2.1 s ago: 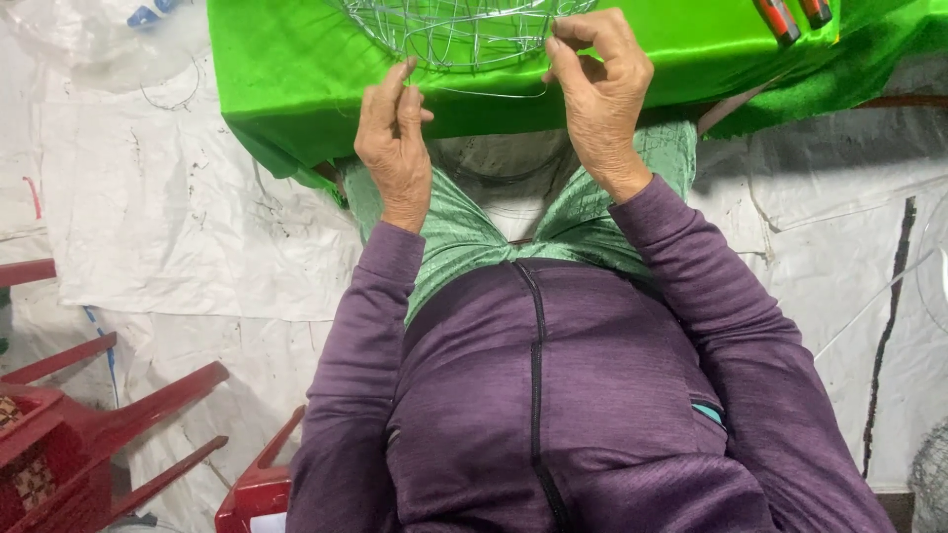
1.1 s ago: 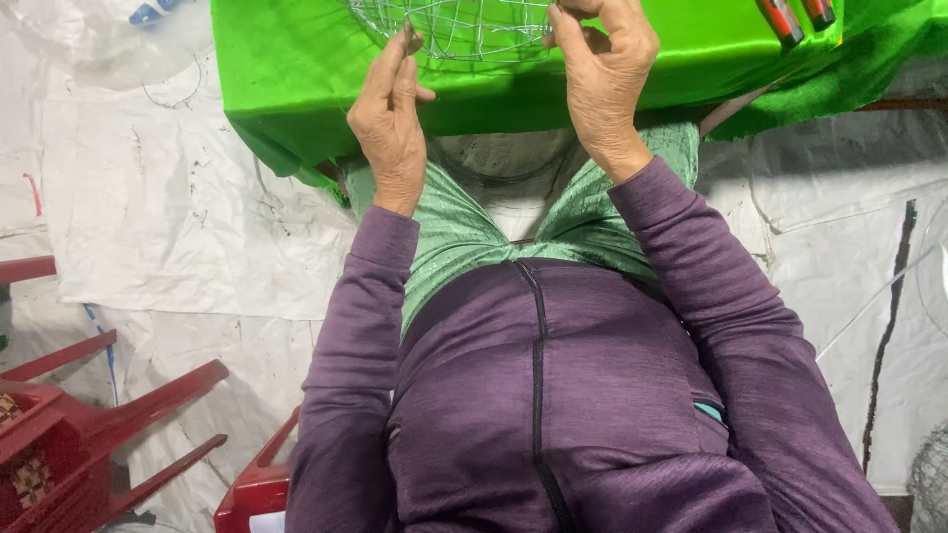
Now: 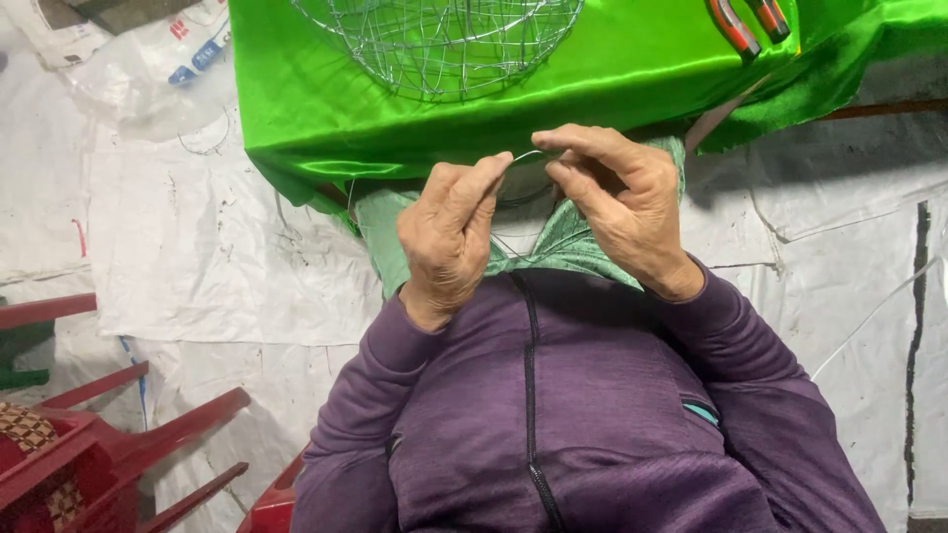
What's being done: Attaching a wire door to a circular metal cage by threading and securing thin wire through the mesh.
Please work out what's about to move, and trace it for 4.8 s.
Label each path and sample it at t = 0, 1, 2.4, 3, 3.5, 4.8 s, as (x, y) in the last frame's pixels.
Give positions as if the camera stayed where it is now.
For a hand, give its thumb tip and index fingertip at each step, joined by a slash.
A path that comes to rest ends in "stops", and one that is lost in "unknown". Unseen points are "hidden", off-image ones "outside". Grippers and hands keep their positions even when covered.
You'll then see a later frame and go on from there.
bent rectangular wire door frame: (526, 200) (517, 221) (542, 196) (532, 205) (518, 165) (493, 104)
left hand: (499, 173)/(509, 153) (485, 202)/(512, 187) (532, 170)/(528, 152) (520, 179)/(530, 160) (485, 160)/(480, 142) (427, 163)/(426, 125)
right hand: (549, 166)/(540, 138) (556, 185)/(531, 187) (559, 158)/(556, 147) (556, 149)/(533, 143) (543, 145)/(538, 114) (564, 61)/(541, 52)

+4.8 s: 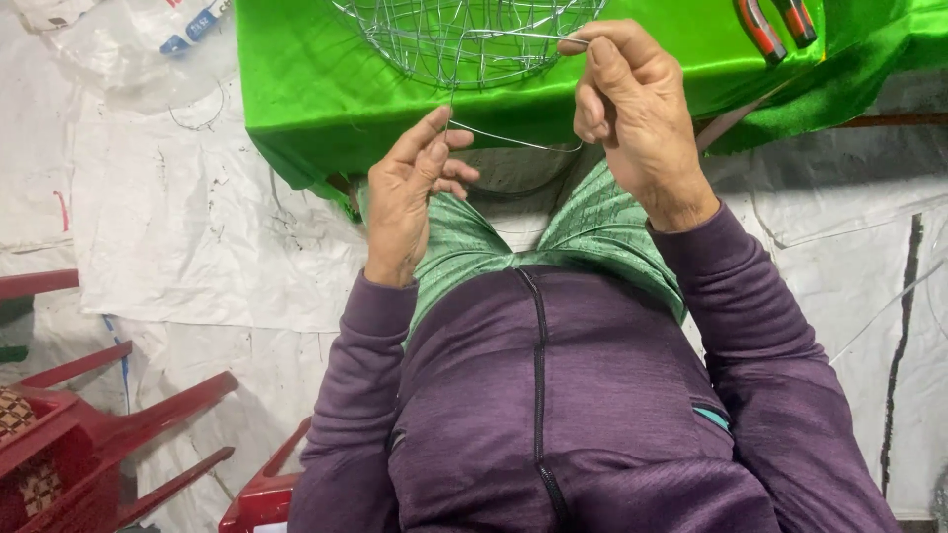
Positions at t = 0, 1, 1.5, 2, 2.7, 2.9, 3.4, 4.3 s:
bent rectangular wire door frame: (518, 89) (501, 75) (509, 81) (531, 88) (499, 81) (490, 66) outside outside
round wire mesh cage: (468, 33) (468, 33) (468, 33) (468, 33) (468, 33) (460, 15) outside outside
left hand: (443, 148)/(442, 107) (432, 134)/(428, 118) (443, 132)/(442, 123) (459, 144)/(458, 137) (431, 135)/(428, 125) (426, 125)/(423, 115) (416, 73)/(411, 60) (398, 28)/(390, 10)
right hand: (603, 48)/(577, 37) (550, 97)/(544, 84) (570, 59)/(581, 1) (589, 46)/(569, 30) (566, 25)/outside (566, 0)/outside outside outside

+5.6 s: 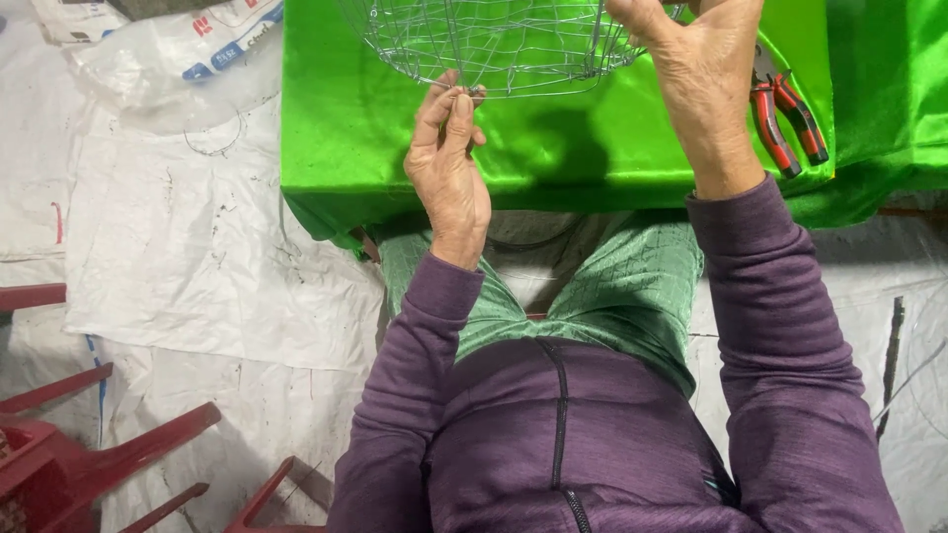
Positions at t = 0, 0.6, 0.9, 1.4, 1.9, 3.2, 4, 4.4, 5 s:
bent rectangular wire door frame: (527, 44) (524, 48) (521, 48) (520, 51) (521, 49) (515, 56) (530, 74) (545, 107) (590, 164)
round wire mesh cage: (501, 34) (499, 41) (497, 43) (493, 45) (495, 44) (493, 53) (509, 65) (519, 75) (528, 143)
left hand: (466, 112)/(455, 96) (464, 113)/(455, 94) (461, 112)/(451, 93) (459, 111)/(449, 95) (460, 113)/(451, 96) (457, 115)/(448, 103) (466, 138)/(460, 127) (471, 164)/(468, 152) (497, 227)/(495, 210)
right hand: outside outside outside outside outside (586, 8)/outside (603, 32)/(629, 33) (636, 61)/(648, 73) (680, 94)/(663, 78)

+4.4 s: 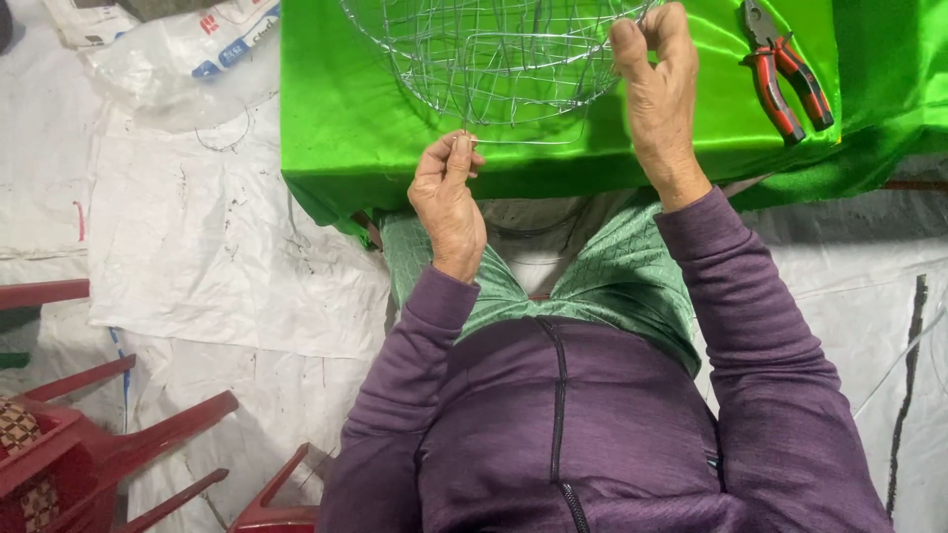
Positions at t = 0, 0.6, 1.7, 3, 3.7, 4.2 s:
bent rectangular wire door frame: (536, 89) (578, 141) (606, 272) (595, 304) (593, 274) (588, 253)
round wire mesh cage: (501, 52) (514, 143) stops
left hand: (465, 149)/(462, 137) (487, 205)/(485, 188) (473, 307)/(474, 301) (493, 307)/(491, 300) (502, 294)/(508, 281) (492, 284)/(482, 251)
right hand: (621, 37)/(636, 50) (666, 66)/(651, 53) (476, 335)/(483, 346) (658, 265)/(615, 219) (590, 257)/(617, 226) (532, 286)/(510, 280)

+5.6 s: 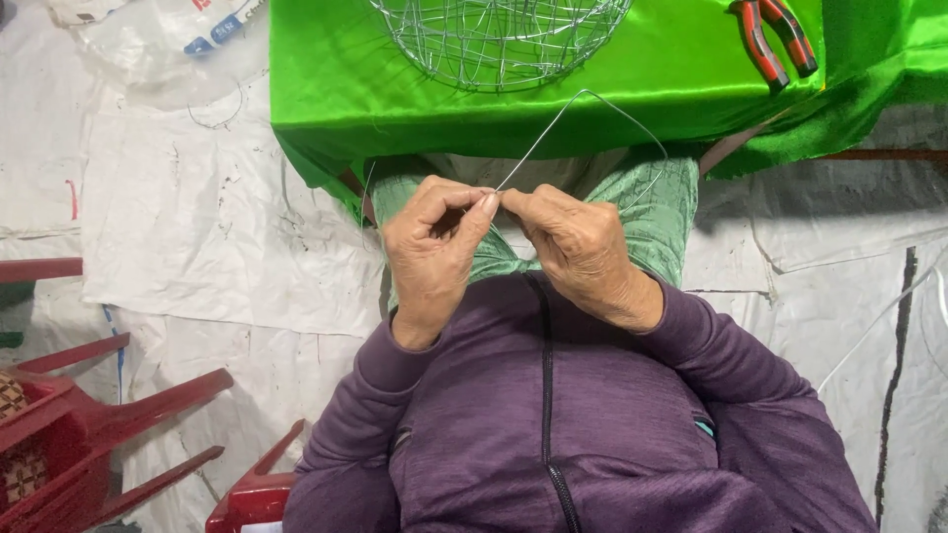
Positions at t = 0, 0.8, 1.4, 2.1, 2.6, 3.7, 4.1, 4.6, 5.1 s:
bent rectangular wire door frame: (578, 163) (563, 165) (512, 107) (516, 60) (516, 63) (528, 117) (566, 127) (552, 139) (566, 187)
left hand: (496, 197)/(490, 201) (483, 190)/(481, 193) (446, 155)/(445, 151) (470, 108)/(469, 106) (469, 116)/(468, 114) (449, 149)/(451, 148) (477, 165)/(478, 166) (476, 170)/(474, 168) (509, 188)/(508, 187)
right hand: (521, 200)/(495, 201) (513, 204)/(503, 174) (563, 135)/(567, 115) (566, 73)/(568, 62) (564, 77)/(565, 64) (526, 164)/(521, 139) (526, 171)/(498, 155) (641, 127)/(655, 91) (539, 176)/(542, 146)

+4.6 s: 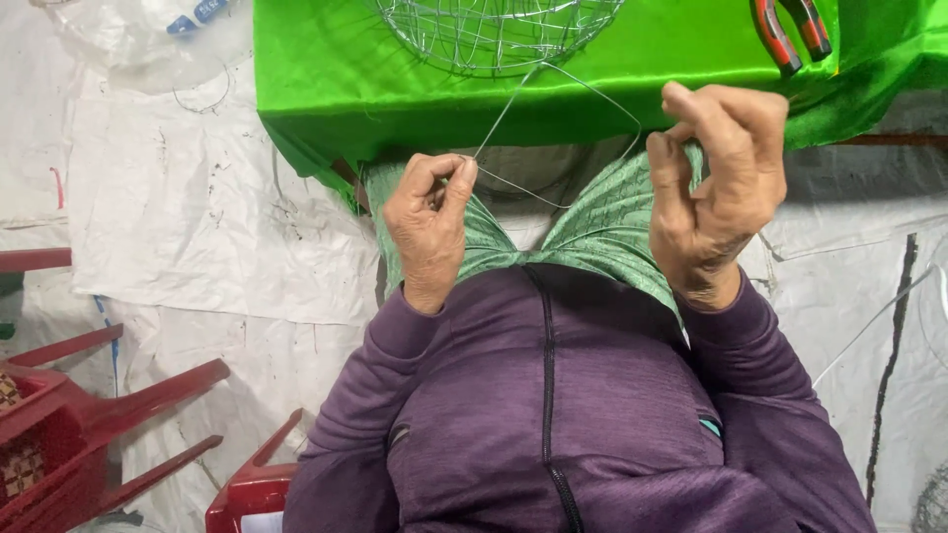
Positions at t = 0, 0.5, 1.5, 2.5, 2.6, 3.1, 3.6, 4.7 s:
bent rectangular wire door frame: (555, 136) (569, 187) (548, 219) (538, 228) (539, 228) (535, 232) (531, 236) (556, 178)
left hand: (474, 169)/(472, 167) (510, 188)/(508, 187) (508, 191)/(512, 198) (503, 205)/(505, 211) (503, 207)/(506, 212) (501, 211)/(508, 210) (496, 215)/(496, 221) (486, 200)/(487, 193)
right hand: (652, 126)/(670, 88) (541, 176)/(545, 145) (523, 186)/(523, 180) (515, 205)/(516, 197) (515, 206)/(516, 197) (513, 207)/(519, 207) (517, 217)/(514, 196) (492, 197)/(490, 176)

